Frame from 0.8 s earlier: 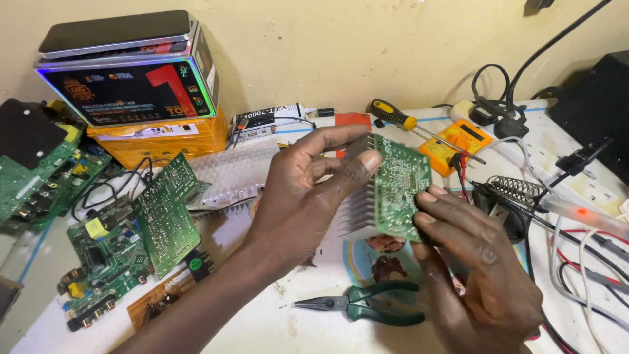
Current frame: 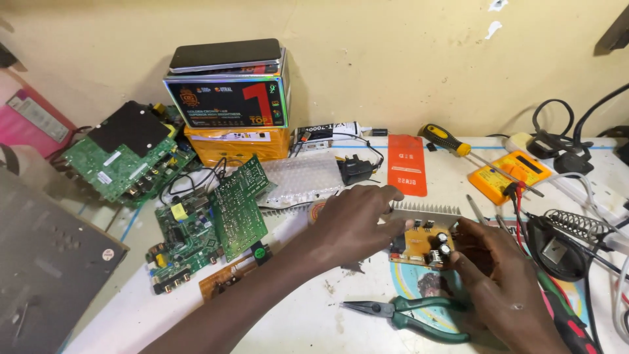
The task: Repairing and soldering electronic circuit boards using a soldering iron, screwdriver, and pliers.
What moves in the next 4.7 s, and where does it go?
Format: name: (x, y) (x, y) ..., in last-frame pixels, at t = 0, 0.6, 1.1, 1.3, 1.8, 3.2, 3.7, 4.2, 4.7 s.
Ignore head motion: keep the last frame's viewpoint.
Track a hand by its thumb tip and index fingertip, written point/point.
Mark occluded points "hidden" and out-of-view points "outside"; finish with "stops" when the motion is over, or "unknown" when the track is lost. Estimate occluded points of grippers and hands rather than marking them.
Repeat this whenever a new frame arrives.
circuit board with silver heatsink: (425, 237) (422, 236) (422, 239) (422, 239) (419, 238) hidden hidden hidden (464, 202)
flat orange circuit board with green sticker: (232, 274) (232, 274) (232, 274) (232, 274) (232, 274) (440, 238) (440, 232) (458, 235) (455, 249)
left hand: (407, 222)/(397, 202) (321, 215)/(328, 204) (267, 198)/(243, 158) (264, 196)/(242, 159) (236, 269)/(277, 257) (418, 238)/(414, 167) (432, 252)/(404, 174) (429, 252)/(415, 181) (423, 250)/(416, 213)
right hand: (456, 255)/(460, 223) (460, 261)/(465, 216) (457, 260)/(462, 213) (454, 261)/(459, 212) (453, 262)/(459, 213) (473, 274)/(448, 245) (468, 278)/(466, 242) (477, 296)/(476, 241) (499, 293)/(475, 253)

